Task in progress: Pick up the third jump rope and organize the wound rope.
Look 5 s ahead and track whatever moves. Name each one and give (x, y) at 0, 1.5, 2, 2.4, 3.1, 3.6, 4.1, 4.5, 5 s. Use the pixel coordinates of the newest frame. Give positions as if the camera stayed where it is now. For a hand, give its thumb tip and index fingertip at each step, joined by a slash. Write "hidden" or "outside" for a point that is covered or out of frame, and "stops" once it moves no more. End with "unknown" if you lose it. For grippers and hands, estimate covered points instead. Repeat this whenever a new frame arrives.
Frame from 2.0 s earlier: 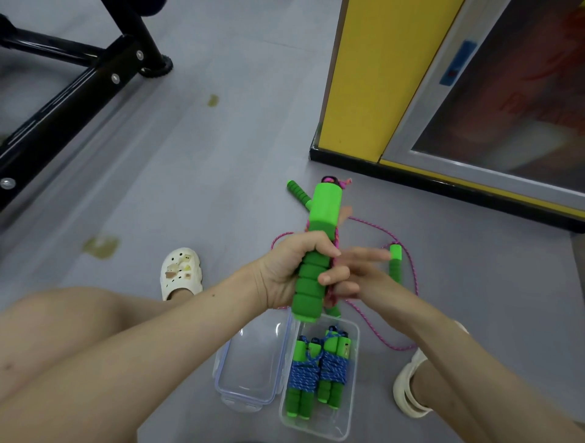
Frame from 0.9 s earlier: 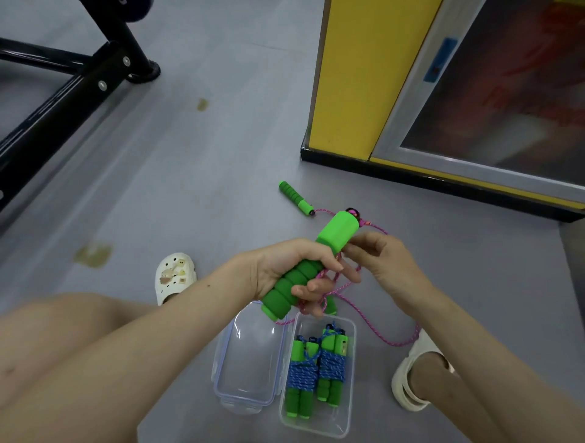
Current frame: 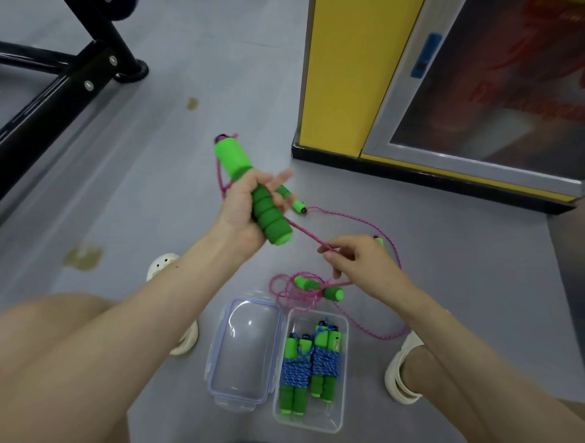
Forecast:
pink jump rope with green handles: (265, 206) (282, 234) (284, 240) (296, 240) (275, 217) (295, 233) (286, 236) (293, 263) (293, 251)
left hand: (279, 179)/(276, 176) (303, 241)/(319, 225) (310, 247)/(336, 244) (324, 237)/(369, 233) (288, 195)/(289, 198) (311, 251)/(302, 222) (304, 249)/(295, 245) (315, 272)/(330, 285) (317, 265)/(346, 256)
right hand: (324, 254)/(317, 255) (354, 269)/(362, 234) (334, 221)/(323, 218) (357, 285)/(338, 288) (297, 271)/(292, 285) (306, 277)/(303, 276) (322, 262)/(318, 259) (316, 254)/(322, 251) (311, 271)/(302, 269)

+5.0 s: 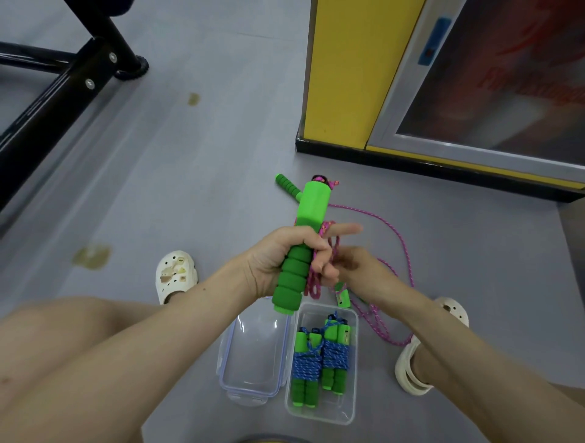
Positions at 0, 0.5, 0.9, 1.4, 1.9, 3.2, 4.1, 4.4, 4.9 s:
pink jump rope with green handles: (304, 247) (273, 208) (304, 244) (313, 257) (291, 218) (313, 250) (299, 225) (312, 247) (292, 222)
left hand: (330, 260)/(359, 250) (292, 208)/(280, 197) (321, 266)/(315, 252) (336, 272)/(369, 284) (312, 198)/(313, 180) (345, 253)/(379, 263) (310, 243)/(307, 209) (323, 272)/(320, 278) (315, 222)/(357, 220)
right hand: (322, 266)/(313, 264) (327, 264)/(325, 275) (331, 262)/(324, 258) (335, 244)/(321, 246) (314, 290)/(308, 290) (331, 246)/(326, 237) (331, 263)/(328, 262) (356, 241)/(344, 236) (346, 247)/(347, 253)

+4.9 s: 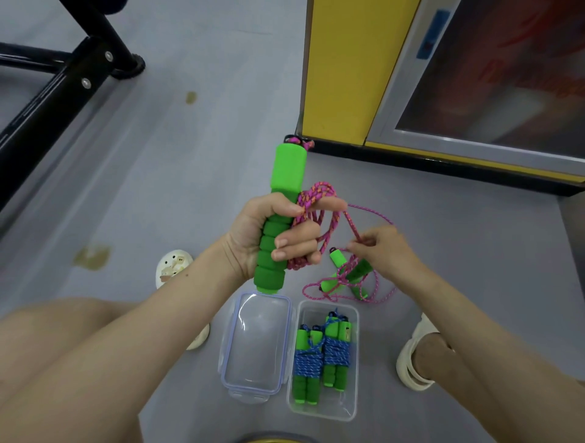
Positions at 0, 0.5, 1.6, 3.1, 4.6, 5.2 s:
pink jump rope with green handles: (291, 219) (287, 228) (309, 236) (245, 207) (338, 250) (290, 201)
left hand: (313, 219)/(355, 217) (304, 229)/(307, 224) (311, 220)/(305, 222) (247, 188)/(243, 196) (365, 259)/(393, 261) (317, 188)/(314, 176)
right hand: (345, 244)/(347, 250) (365, 220)/(355, 233) (359, 240)/(330, 239) (446, 238)/(431, 222) (362, 237)/(351, 229) (348, 270)/(359, 276)

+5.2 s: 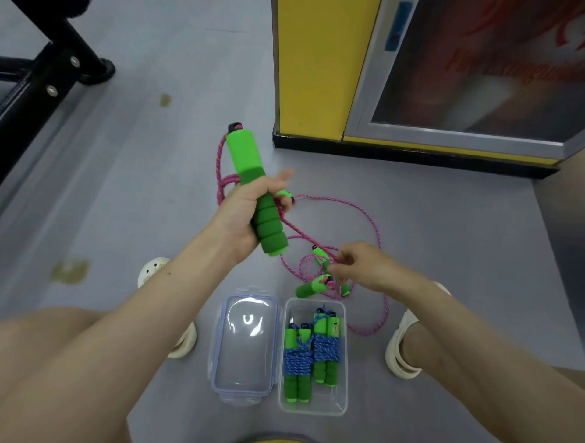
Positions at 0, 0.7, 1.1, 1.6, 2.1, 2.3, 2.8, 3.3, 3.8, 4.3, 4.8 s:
pink jump rope with green handles: (261, 201) (293, 239) (295, 243) (284, 224) (278, 222) (281, 227) (277, 219) (276, 218) (275, 221) (281, 220) (277, 218)
left hand: (286, 186)/(282, 175) (310, 268)/(307, 248) (315, 266)/(325, 261) (302, 229)/(344, 214) (294, 225)/(332, 210) (299, 231)/(336, 216) (294, 223)/(332, 205) (294, 223)/(330, 201) (296, 223)/(330, 207) (299, 212)/(340, 198) (265, 200)/(281, 190)
right hand: (326, 266)/(337, 272) (328, 233)/(320, 245) (326, 237)/(327, 236) (329, 253)/(334, 251) (325, 261)/(329, 248) (323, 264)/(352, 256) (331, 238)/(368, 250) (375, 236)/(370, 189) (348, 242)/(353, 202) (325, 249)/(332, 261) (330, 239)/(339, 243)

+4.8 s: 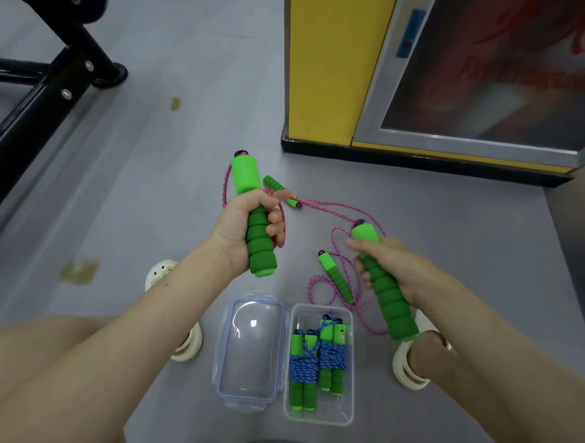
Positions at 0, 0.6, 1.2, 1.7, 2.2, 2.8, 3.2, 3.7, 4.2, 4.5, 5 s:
pink jump rope with green handles: (288, 224) (325, 244) (331, 264) (316, 256) (318, 256) (326, 264) (329, 265) (331, 272) (329, 273) (330, 258) (322, 249)
left hand: (277, 207)/(293, 196) (296, 234)/(291, 228) (337, 242)/(337, 244) (333, 267)/(321, 233) (337, 265)/(328, 227) (339, 284)/(337, 241) (345, 286)/(343, 252) (338, 296)/(349, 282) (329, 294)/(345, 285) (336, 277)/(348, 272) (332, 263)/(344, 255)
right hand: (340, 246)/(350, 250) (361, 225)/(365, 222) (334, 230)/(324, 230) (327, 231)/(319, 221) (336, 226)/(329, 222) (333, 223)/(322, 227) (332, 224)/(326, 225) (378, 192)/(369, 198) (349, 222)/(355, 232) (356, 226)/(355, 232) (340, 238)/(330, 226)

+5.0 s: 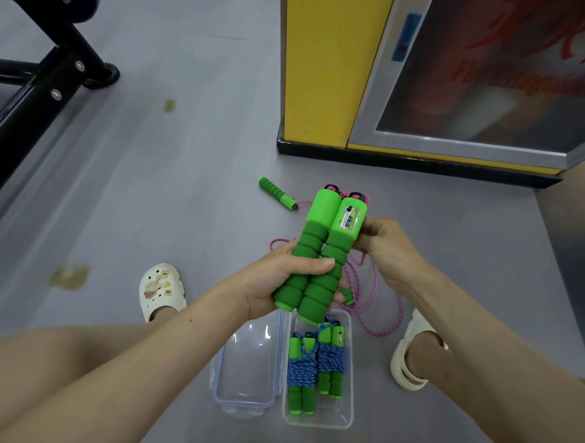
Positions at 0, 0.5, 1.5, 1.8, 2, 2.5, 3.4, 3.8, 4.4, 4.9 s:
pink jump rope with green handles: (323, 252) (314, 249) (299, 237) (300, 242) (295, 236) (300, 240) (312, 251) (295, 240) (311, 238) (312, 241)
left hand: (334, 266)/(345, 258) (327, 258)/(337, 252) (313, 241)/(318, 233) (317, 248)/(319, 237) (309, 241)/(309, 231) (320, 251)/(316, 236) (329, 260)/(334, 252) (309, 251)/(307, 245) (313, 260)/(304, 248) (304, 255)/(298, 239)
right hand: (340, 241)/(330, 228) (341, 240)/(348, 234) (344, 241)/(339, 233) (321, 249)/(321, 260) (335, 242)/(328, 236) (333, 223)/(324, 242) (320, 235)/(324, 251) (342, 231)/(339, 224) (331, 248)/(324, 259) (328, 249)/(324, 256)

